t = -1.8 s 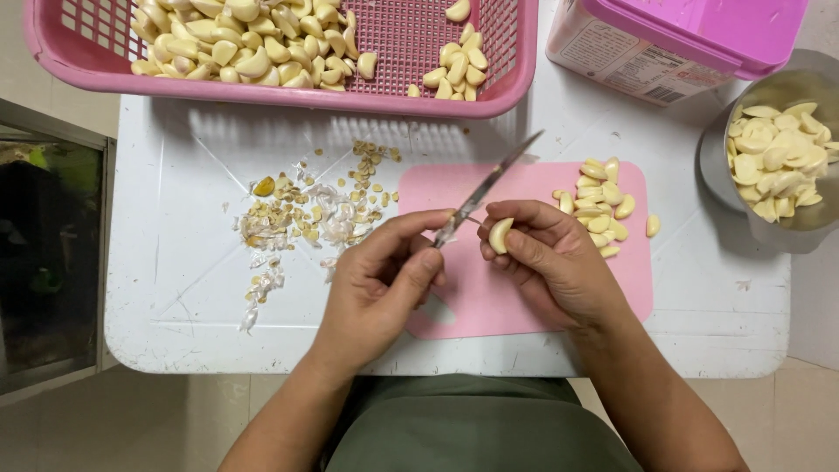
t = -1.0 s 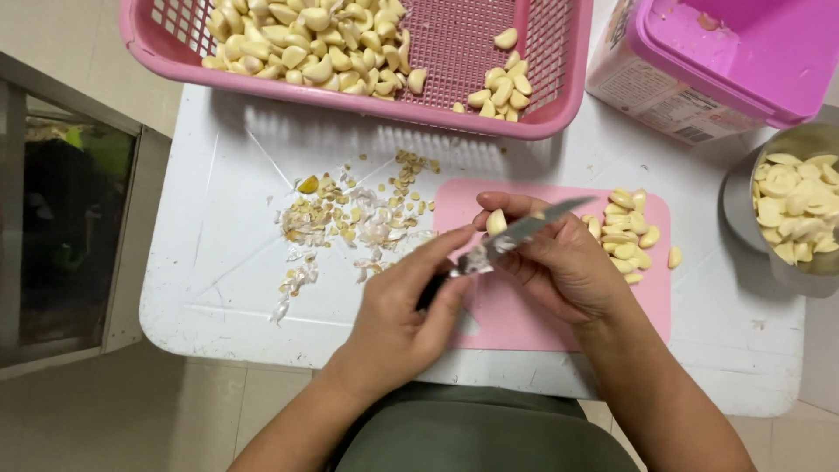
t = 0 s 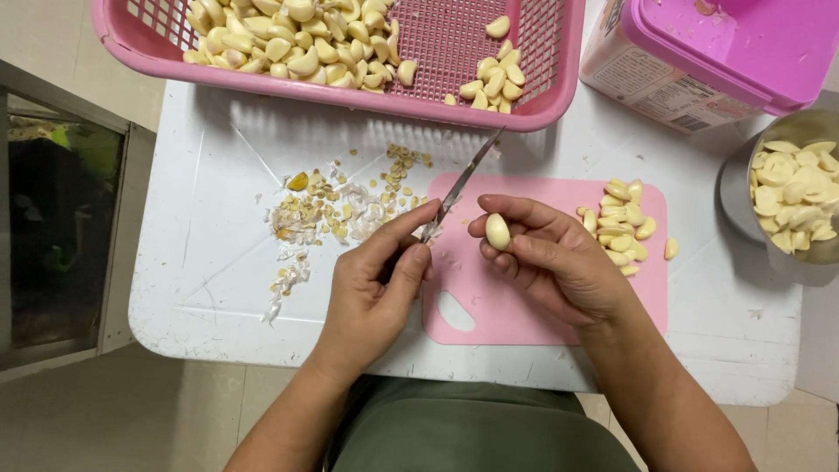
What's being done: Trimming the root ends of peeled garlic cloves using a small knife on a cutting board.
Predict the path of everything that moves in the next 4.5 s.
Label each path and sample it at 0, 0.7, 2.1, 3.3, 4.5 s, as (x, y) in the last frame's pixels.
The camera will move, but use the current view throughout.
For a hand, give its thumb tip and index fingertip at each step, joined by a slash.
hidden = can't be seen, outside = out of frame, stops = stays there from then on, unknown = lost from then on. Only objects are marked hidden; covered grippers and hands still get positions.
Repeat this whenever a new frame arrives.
small knife with black handle: (442, 214) (507, 247) (477, 225) (436, 218) (461, 263)
left hand: (418, 247)/(433, 206) (466, 281)/(484, 243) (454, 261)/(474, 222) (418, 262)/(423, 232) (422, 323)/(448, 272)
right hand: (513, 242)/(485, 203) (503, 246)/(478, 211) (507, 252)/(496, 209) (547, 57)/(482, 32) (501, 257)/(499, 241)

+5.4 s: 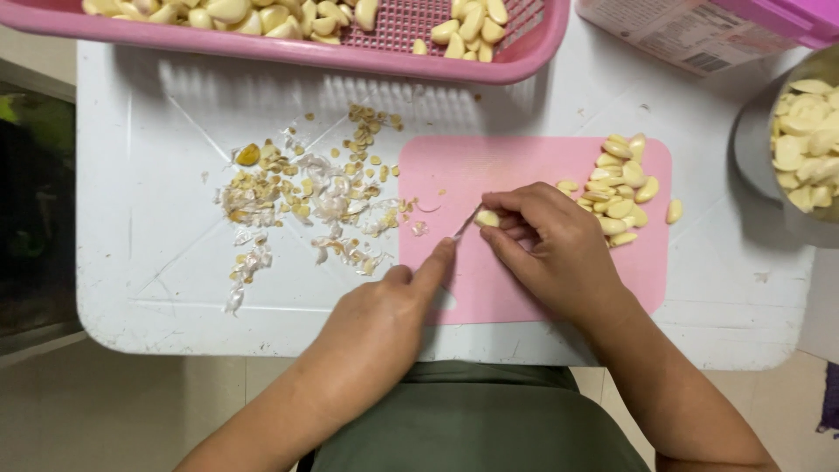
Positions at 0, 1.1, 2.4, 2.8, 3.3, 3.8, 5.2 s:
small knife with black handle: (454, 239) (428, 248) (453, 248) (457, 256) (464, 249) (408, 243) (463, 253)
small peeled garlic clove: hidden (552, 201) (500, 223) (499, 222) (500, 225) hidden hidden
small peeled garlic clove: hidden hidden (568, 186) (568, 186) (568, 186) (568, 186) (505, 208)
left hand: (404, 310)/(447, 243) (394, 309)/(401, 275) (421, 311)/(437, 267) (420, 320)/(439, 277) (424, 310)/(445, 268) (368, 314)/(382, 265) (406, 333)/(445, 269)
right hand: (485, 229)/(484, 201) (560, 204)/(552, 198) (499, 225)/(507, 223) (500, 224)/(504, 222) (503, 224)/(507, 222) (688, 156)/(671, 176) (509, 212)/(514, 207)

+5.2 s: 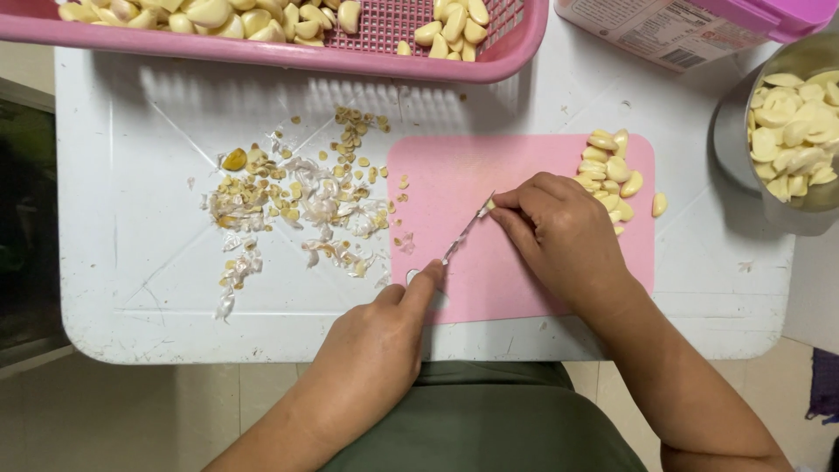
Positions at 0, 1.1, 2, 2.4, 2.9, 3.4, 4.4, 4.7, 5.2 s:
small knife with black handle: (452, 250) (427, 240) (438, 254) (442, 256) (442, 253) (435, 244) (431, 234) (406, 231) (444, 249)
peeled garlic clove: hidden hidden hidden hidden (556, 169) (489, 190) (534, 162) hidden hidden
left hand: (398, 332)/(435, 267) (400, 300)/(406, 240) (405, 312)/(418, 266) (406, 317)/(421, 259) (415, 304)/(424, 252) (410, 304)/(422, 260) (400, 295)/(416, 250) (379, 295)/(390, 248) (413, 312)/(426, 270)
right hand: (496, 208)/(501, 203) (497, 24)/(499, 4) (618, 150)/(590, 139) (615, 173)/(591, 174) (564, 172)/(548, 159) (492, 202)/(493, 184) (536, 169)/(528, 158) (512, 206)/(515, 192) (499, 211)/(501, 204)

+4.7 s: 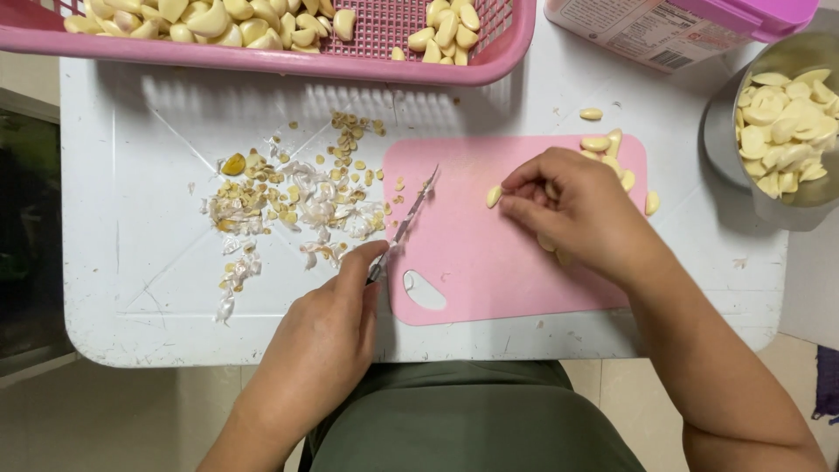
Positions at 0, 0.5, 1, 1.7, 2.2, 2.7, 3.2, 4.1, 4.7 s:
small knife with black handle: (400, 232) (438, 249) (451, 250) (411, 235) (434, 241) (432, 242) (433, 244) (407, 236) (412, 240)
slender peeled garlic clove: (494, 195) (488, 205) (493, 203) (542, 191) stops
long peeled garlic clove: hidden (595, 143) (595, 143) (595, 143) (525, 177) (481, 192) (479, 192) (500, 218) (421, 35)
left hand: (374, 296)/(384, 249) (408, 312)/(420, 270) (398, 334)/(432, 269) (373, 304)/(395, 250) (403, 303)/(420, 254) (403, 306)/(417, 262) (407, 307)/(422, 262) (385, 297)/(388, 245) (389, 306)/(394, 248)
right hand: (504, 206)/(506, 193) (491, 211)/(492, 204) (492, 206)/(492, 206) (630, 138)/(616, 126) (533, 172)/(518, 165) (480, 197)/(479, 186) (479, 196)/(482, 191) (507, 224)/(504, 212) (446, 19)/(450, 38)

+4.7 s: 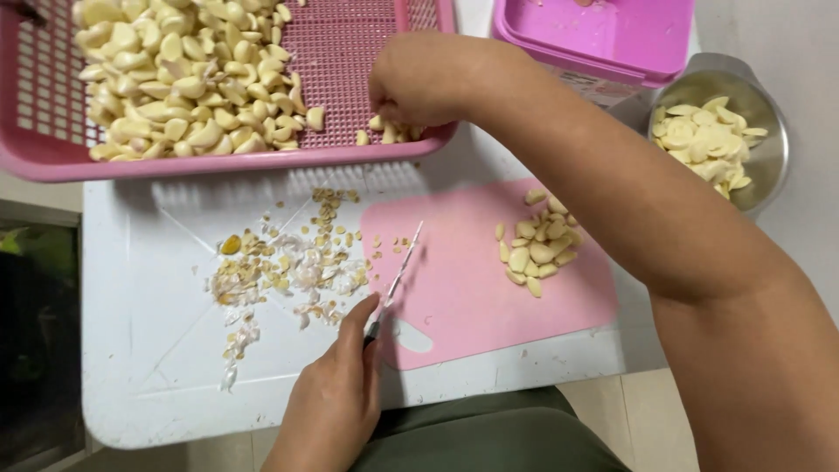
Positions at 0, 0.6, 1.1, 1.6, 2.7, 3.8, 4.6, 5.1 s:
small knife with black handle: (391, 291) (414, 297) (407, 299) (411, 296) (423, 286) (397, 301) (421, 298) (427, 293)
long peeled garlic clove: (378, 122) (366, 94) stops
small oval peeled garlic clove: (534, 160) (534, 159) (579, 187) hidden hidden hidden hidden hidden
curved peeled garlic clove: (535, 195) (535, 195) (535, 195) (511, 201) (453, 252) hidden hidden hidden
peeled garlic clove: hidden hidden hidden hidden hidden (551, 227) (448, 262) (453, 263)
left hand: (377, 354)/(376, 300) (394, 354)/(400, 306) (389, 352)/(393, 301) (396, 347)/(399, 297) (394, 354)/(411, 300) (384, 345)/(385, 293) (392, 369)/(409, 316) (394, 365)/(417, 307)
right hand: (394, 109)/(402, 121) (539, 163)/(529, 144) (587, 167)/(572, 165) (512, 206)/(510, 197) (448, 259)/(456, 248) (548, 239)/(551, 223) (445, 264)/(455, 260) (449, 264)/(457, 258)

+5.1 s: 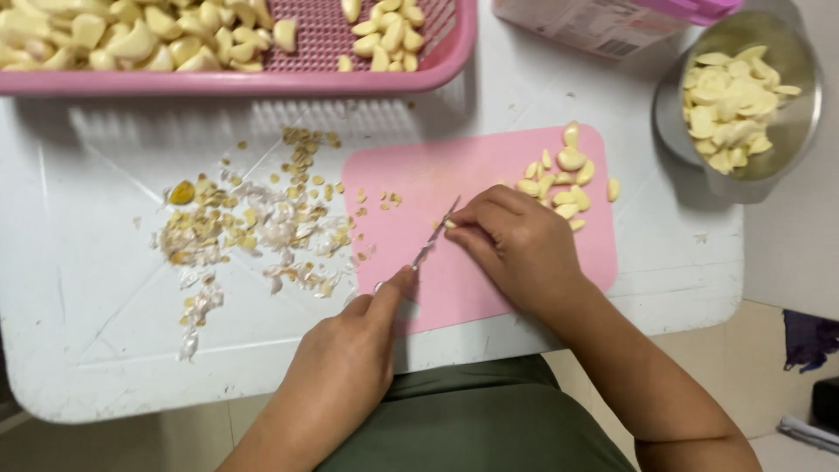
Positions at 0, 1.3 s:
small knife with black handle: (419, 257) (384, 266)
left hand: (380, 335)/(407, 273) (367, 326)/(369, 268)
right hand: (447, 226)/(457, 220) (442, 232)/(432, 208)

